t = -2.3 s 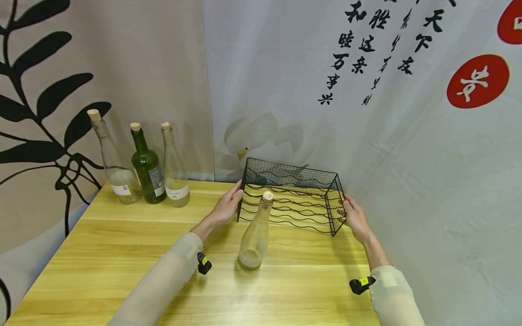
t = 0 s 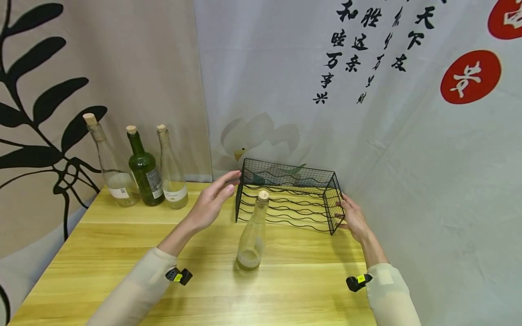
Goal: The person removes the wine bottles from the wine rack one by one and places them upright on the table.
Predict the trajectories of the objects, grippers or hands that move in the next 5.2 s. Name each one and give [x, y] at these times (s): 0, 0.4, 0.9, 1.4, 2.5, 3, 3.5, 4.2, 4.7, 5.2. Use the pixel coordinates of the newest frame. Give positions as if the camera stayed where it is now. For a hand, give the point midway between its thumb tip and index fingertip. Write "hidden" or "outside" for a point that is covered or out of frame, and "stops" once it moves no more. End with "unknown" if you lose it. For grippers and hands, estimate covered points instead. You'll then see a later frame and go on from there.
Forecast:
clear glass bottle with cork: [253, 235] [253, 235] [253, 235] [253, 235] [253, 235] [254, 235] [252, 235] [246, 234] [240, 232] [233, 228]
left hand: [232, 178] [235, 182] [242, 192] [254, 200] [264, 203] [263, 205] [262, 205] [254, 203] [247, 200] [238, 196]

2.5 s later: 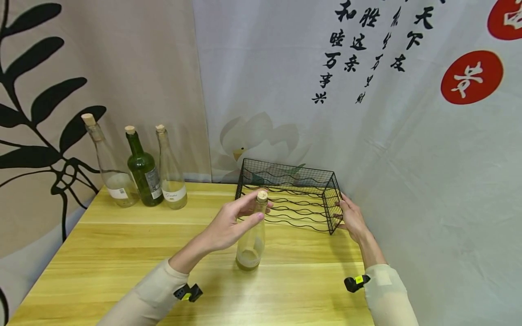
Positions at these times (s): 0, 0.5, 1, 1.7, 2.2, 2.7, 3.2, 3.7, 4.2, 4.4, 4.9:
clear glass bottle with cork: [252, 235] [252, 236] [250, 236] [245, 235] [239, 232] [232, 228] [220, 223] [210, 217] [200, 211] [199, 209] [192, 203]
left hand: [262, 204] [262, 205] [261, 206] [253, 204] [245, 200] [236, 196] [222, 189] [209, 181] [198, 174] [196, 172] [188, 165]

